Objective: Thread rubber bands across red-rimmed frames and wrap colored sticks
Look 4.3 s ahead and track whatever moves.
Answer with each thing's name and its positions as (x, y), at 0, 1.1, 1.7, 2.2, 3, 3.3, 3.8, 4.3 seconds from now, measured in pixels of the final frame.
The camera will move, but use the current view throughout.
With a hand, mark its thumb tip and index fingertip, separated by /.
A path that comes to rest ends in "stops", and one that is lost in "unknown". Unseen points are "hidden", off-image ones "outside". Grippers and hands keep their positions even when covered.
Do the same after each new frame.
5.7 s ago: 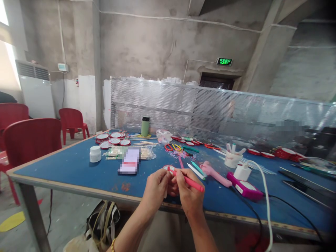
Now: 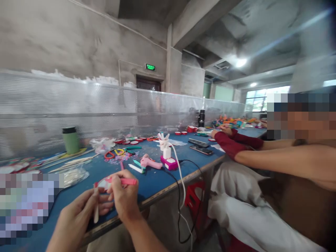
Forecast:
pink marker pen: (123, 181) (115, 182) (113, 181) (114, 182) stops
left hand: (104, 194)/(102, 193) (100, 183)/(100, 196) stops
right hand: (113, 176)/(110, 180) (101, 178)/(99, 184) (99, 179)/(97, 186) (100, 180)/(99, 187) (101, 181)/(100, 189) (101, 180)/(100, 188) (101, 180)/(99, 188) (102, 179)/(102, 188)

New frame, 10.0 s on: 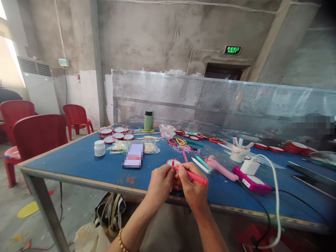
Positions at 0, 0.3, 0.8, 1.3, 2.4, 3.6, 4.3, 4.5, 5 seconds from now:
pink marker pen: (193, 176) (192, 175) (196, 176) (197, 176) (204, 175) (219, 179) (195, 157) (193, 161) (194, 169)
left hand: (177, 168)/(177, 178) (178, 167)/(177, 178) (179, 168)/(176, 178) (180, 168)/(177, 177) (179, 168)/(176, 167) (177, 168)/(175, 181) (172, 170)/(172, 181) stops
right hand: (180, 166)/(178, 172) (180, 166)/(178, 173) (182, 166)/(179, 173) (182, 166)/(180, 174) (188, 161)/(183, 163) (209, 172)/(203, 160) (198, 156)/(199, 160) (192, 161)/(195, 160) (201, 152)/(203, 149)

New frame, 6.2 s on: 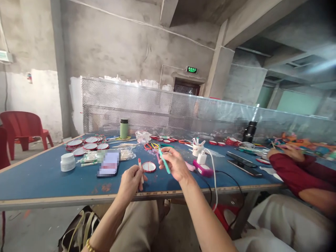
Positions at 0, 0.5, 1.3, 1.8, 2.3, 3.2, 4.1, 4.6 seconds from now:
teal marker pen: (164, 161) (157, 164) (163, 165) (156, 170) stops
left hand: (145, 167)/(145, 178) (145, 167)/(147, 173) (147, 168)/(147, 177) (149, 168)/(148, 179) (150, 171)/(147, 180) (148, 172)/(146, 180) stops
right hand: (163, 154)/(163, 151) (159, 160)/(160, 154) (159, 158)/(158, 159) (151, 163)/(150, 164) (151, 165)/(152, 171) (150, 164)/(150, 169) stops

